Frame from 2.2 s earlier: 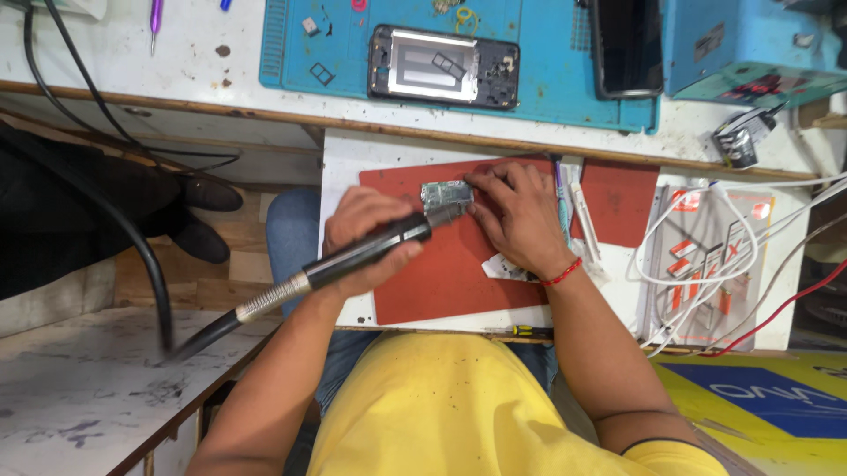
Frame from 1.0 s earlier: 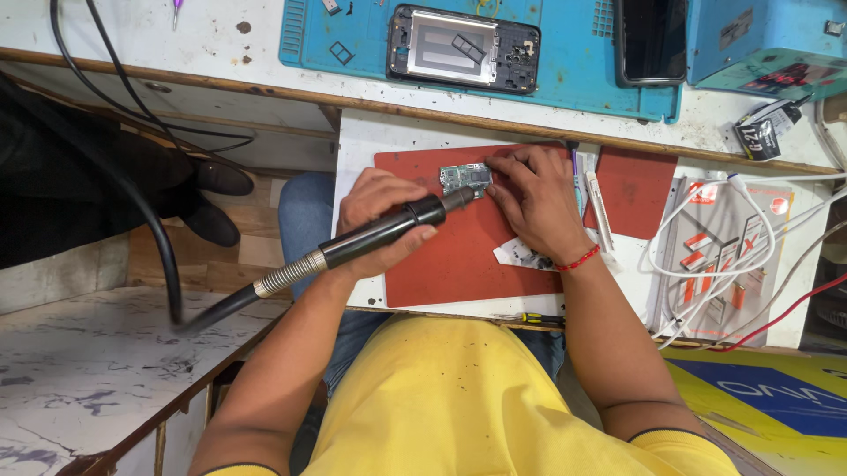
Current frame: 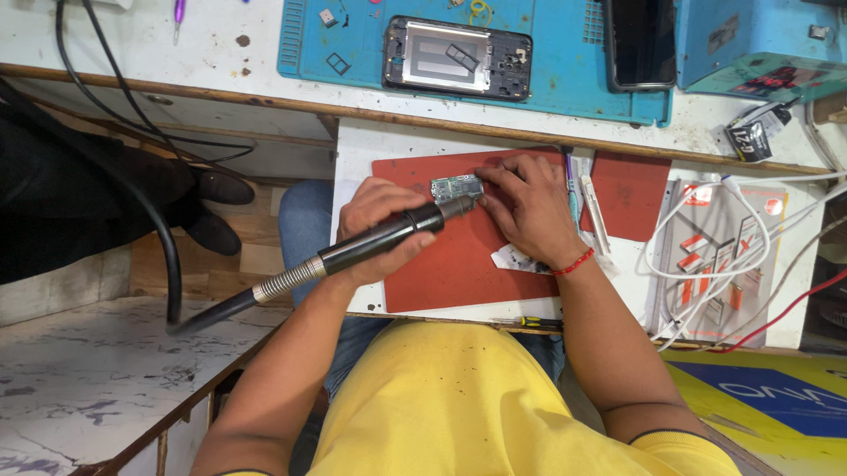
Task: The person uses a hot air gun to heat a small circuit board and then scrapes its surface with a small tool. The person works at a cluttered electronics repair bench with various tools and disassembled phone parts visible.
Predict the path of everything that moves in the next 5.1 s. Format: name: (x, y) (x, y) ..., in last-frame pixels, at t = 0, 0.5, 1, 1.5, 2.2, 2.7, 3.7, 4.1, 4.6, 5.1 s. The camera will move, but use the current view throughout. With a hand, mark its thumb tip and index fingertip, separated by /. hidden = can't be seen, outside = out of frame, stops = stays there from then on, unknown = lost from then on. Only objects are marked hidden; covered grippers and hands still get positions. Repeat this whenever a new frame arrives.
black hot air gun: (380, 238) (379, 237) (369, 228) (367, 231) (405, 262) (164, 0) (129, 14) (129, 14) hidden hidden
small green circuit board: (457, 189) (457, 190) (469, 184) (474, 180) (475, 170) (475, 170) (475, 170) (480, 182) (470, 192) (468, 191)
purple and teal toothbrush: (572, 188) (572, 188) (572, 188) (572, 188) (572, 188) (572, 188) (572, 188) (569, 182) (481, 205) (476, 178)
left hand: (431, 232)/(417, 197) (431, 230)/(415, 195) (418, 215)/(400, 185) (416, 217)/(398, 188) (441, 273)/(411, 219) (123, 100)/(143, 79) (462, 197)/(447, 150) (466, 209)/(457, 172) (452, 215)/(443, 184) (451, 218)/(441, 186)
right hand: (483, 203)/(480, 174) (483, 203)/(480, 174) (492, 192)/(491, 165) (496, 188)/(498, 164) (446, 243)/(431, 199) (476, 200)/(510, 158) (578, 195)/(594, 178) (572, 199)/(585, 193) (513, 235)/(499, 205) (513, 241)/(492, 201)

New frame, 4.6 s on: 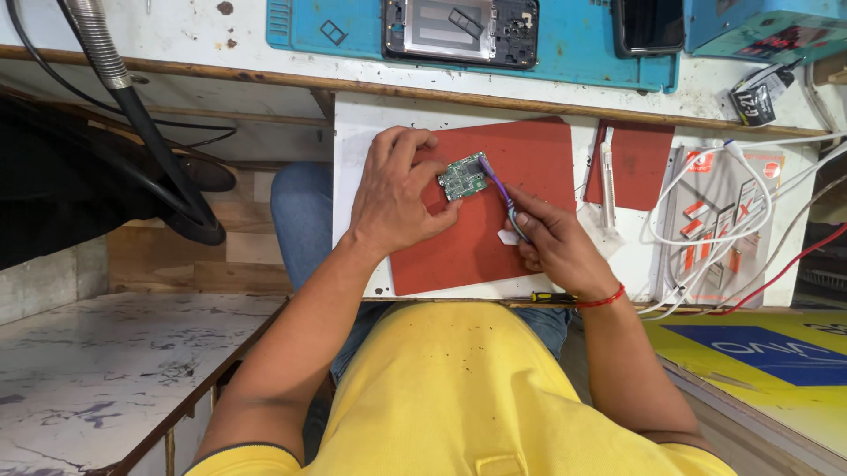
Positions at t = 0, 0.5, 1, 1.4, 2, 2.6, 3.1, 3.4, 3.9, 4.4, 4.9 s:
purple and teal toothbrush: (503, 194) (503, 166) (475, 199) (478, 192) (477, 174) (479, 174) (463, 176) (483, 193) (466, 188) (490, 198) (477, 199)
right hand: (514, 220)/(498, 190) (514, 227)/(492, 186) (510, 230)/(478, 185) (511, 223)/(479, 181) (519, 230)/(488, 183) (512, 212)/(482, 172) (508, 224)/(476, 183) (517, 231)/(483, 191) (505, 232)/(469, 190) (512, 224)/(480, 182) (516, 231)/(486, 187)

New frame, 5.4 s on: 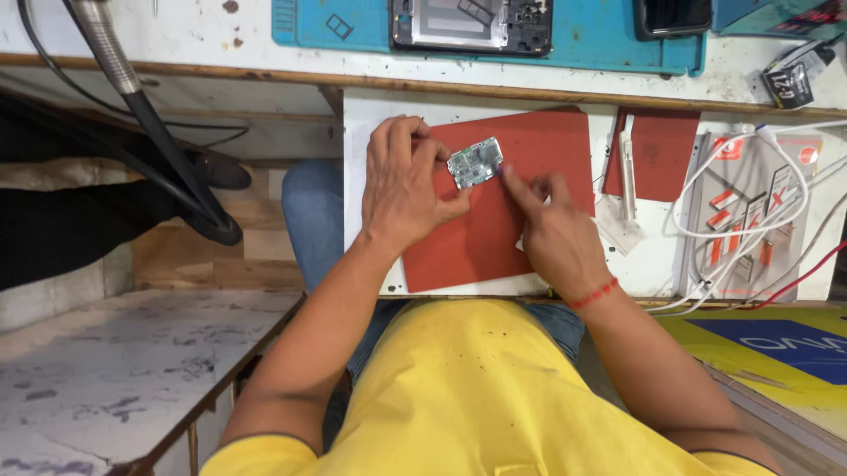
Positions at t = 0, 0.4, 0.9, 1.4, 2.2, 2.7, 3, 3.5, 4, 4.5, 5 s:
small green circuit board: (475, 163) (474, 155) (475, 161) (471, 161) (474, 160) (471, 160) (475, 143) (470, 183) (471, 155) stops
purple and teal toothbrush: (500, 167) (477, 179) (479, 181) (495, 157) (489, 179) (497, 153) (496, 133) (484, 178) (472, 163) (468, 176) (468, 182)
left hand: (462, 183)/(439, 152) (460, 192)/(438, 159) (460, 189)/(440, 155) (459, 188)/(439, 158) (461, 182)/(440, 151) (461, 185)/(442, 152) (459, 175)/(440, 145) (455, 212)/(435, 180) (456, 191)/(435, 158) (458, 188)/(438, 153) (456, 189)/(435, 144)
right hand: (528, 204)/(501, 153) (528, 221)/(494, 179) (524, 209)/(491, 170) (531, 208)/(498, 168) (536, 210)/(502, 167) (528, 195)/(496, 154) (523, 197)/(496, 160) (523, 225)/(493, 182) (519, 201)/(487, 164) (518, 205)/(483, 170) (509, 212)/(465, 170)

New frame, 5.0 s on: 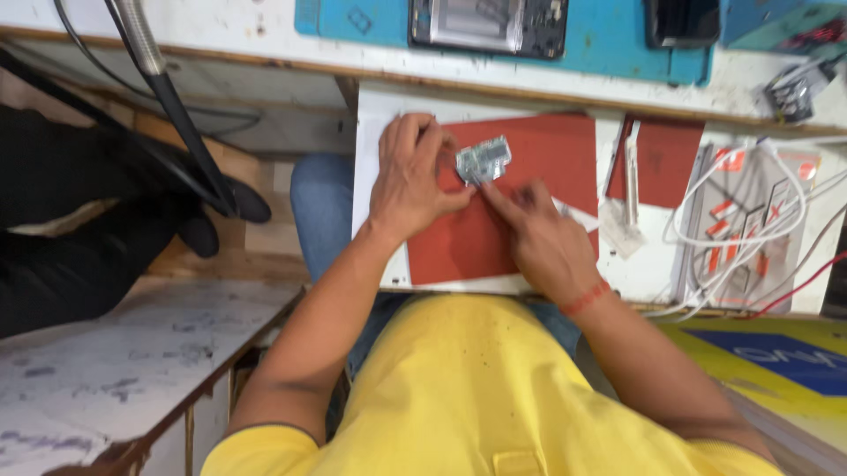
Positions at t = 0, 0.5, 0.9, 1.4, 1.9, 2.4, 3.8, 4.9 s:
purple and teal toothbrush: (480, 181) (478, 171) (504, 150) (492, 153) (482, 159) (484, 168) (480, 173) (485, 178)
left hand: (467, 188)/(451, 142) (467, 187)/(447, 158) (466, 187)/(448, 160) (463, 167)/(448, 163) (470, 186)/(452, 146) (471, 186)/(449, 140) (466, 188)/(443, 146) (467, 182)/(452, 149)
right hand: (518, 212)/(478, 169) (529, 221)/(495, 180) (531, 211)/(502, 167) (524, 198)/(497, 157) (522, 198)/(490, 159) (522, 202)/(488, 161) (520, 210)/(484, 170) (524, 207)/(496, 165)

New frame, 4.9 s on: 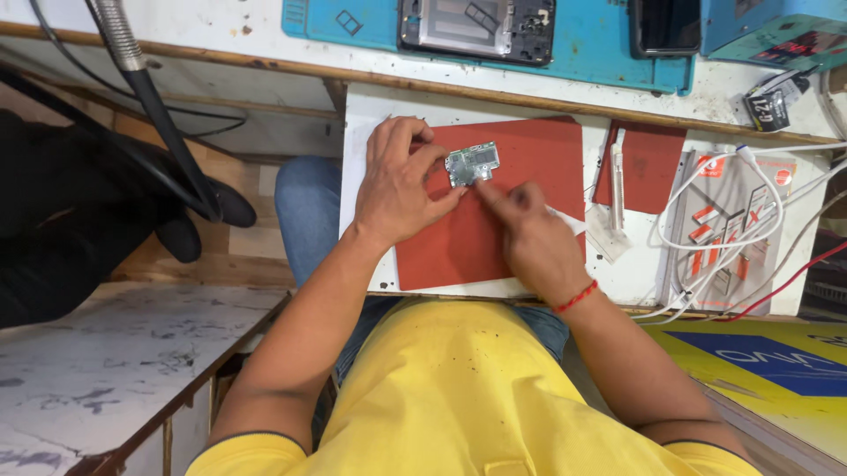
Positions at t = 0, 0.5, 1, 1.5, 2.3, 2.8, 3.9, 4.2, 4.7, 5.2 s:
small green circuit board: (471, 164) (468, 167) (472, 169) (471, 164) (475, 163) (475, 158) (475, 167) (469, 177) stops
purple and teal toothbrush: (476, 185) (485, 154) (500, 169) (494, 150) (475, 182) (469, 176) (481, 175) (492, 167) (491, 170) (481, 189)
right hand: (515, 214)/(487, 172) (523, 201)/(494, 162) (527, 198)/(498, 151) (528, 201)/(498, 159) (524, 213)/(492, 177) (520, 210)/(485, 171) (518, 219)/(488, 182) (519, 214)/(497, 170) (519, 222)/(499, 176) (516, 225)/(486, 184)

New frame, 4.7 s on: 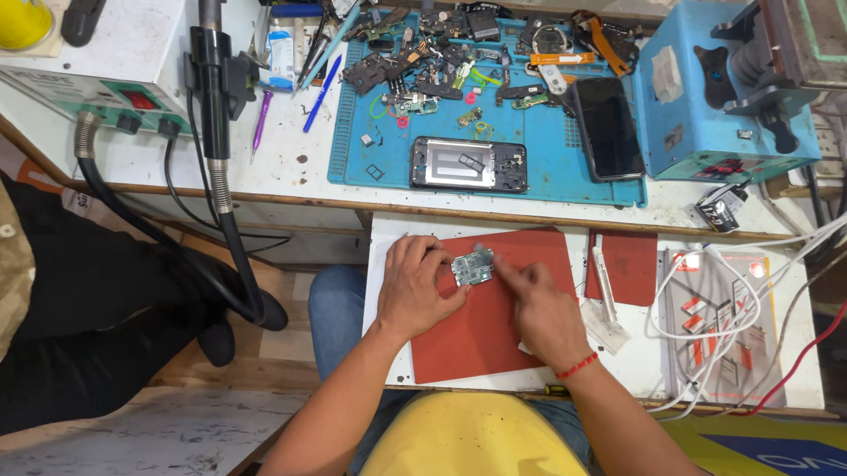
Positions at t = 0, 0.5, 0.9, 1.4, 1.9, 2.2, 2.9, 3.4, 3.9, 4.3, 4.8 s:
purple and teal toothbrush: (491, 258) (484, 274) (484, 265) (476, 271) (472, 269) (471, 273) (471, 277) (467, 267) (466, 271) (460, 262) (469, 267)
right hand: (519, 302)/(498, 262) (518, 305)/(488, 270) (520, 300)/(490, 261) (514, 302)/(483, 272) (510, 298)/(477, 265) (516, 297)/(485, 265) (505, 300)/(472, 269) (506, 303)/(474, 268) stops

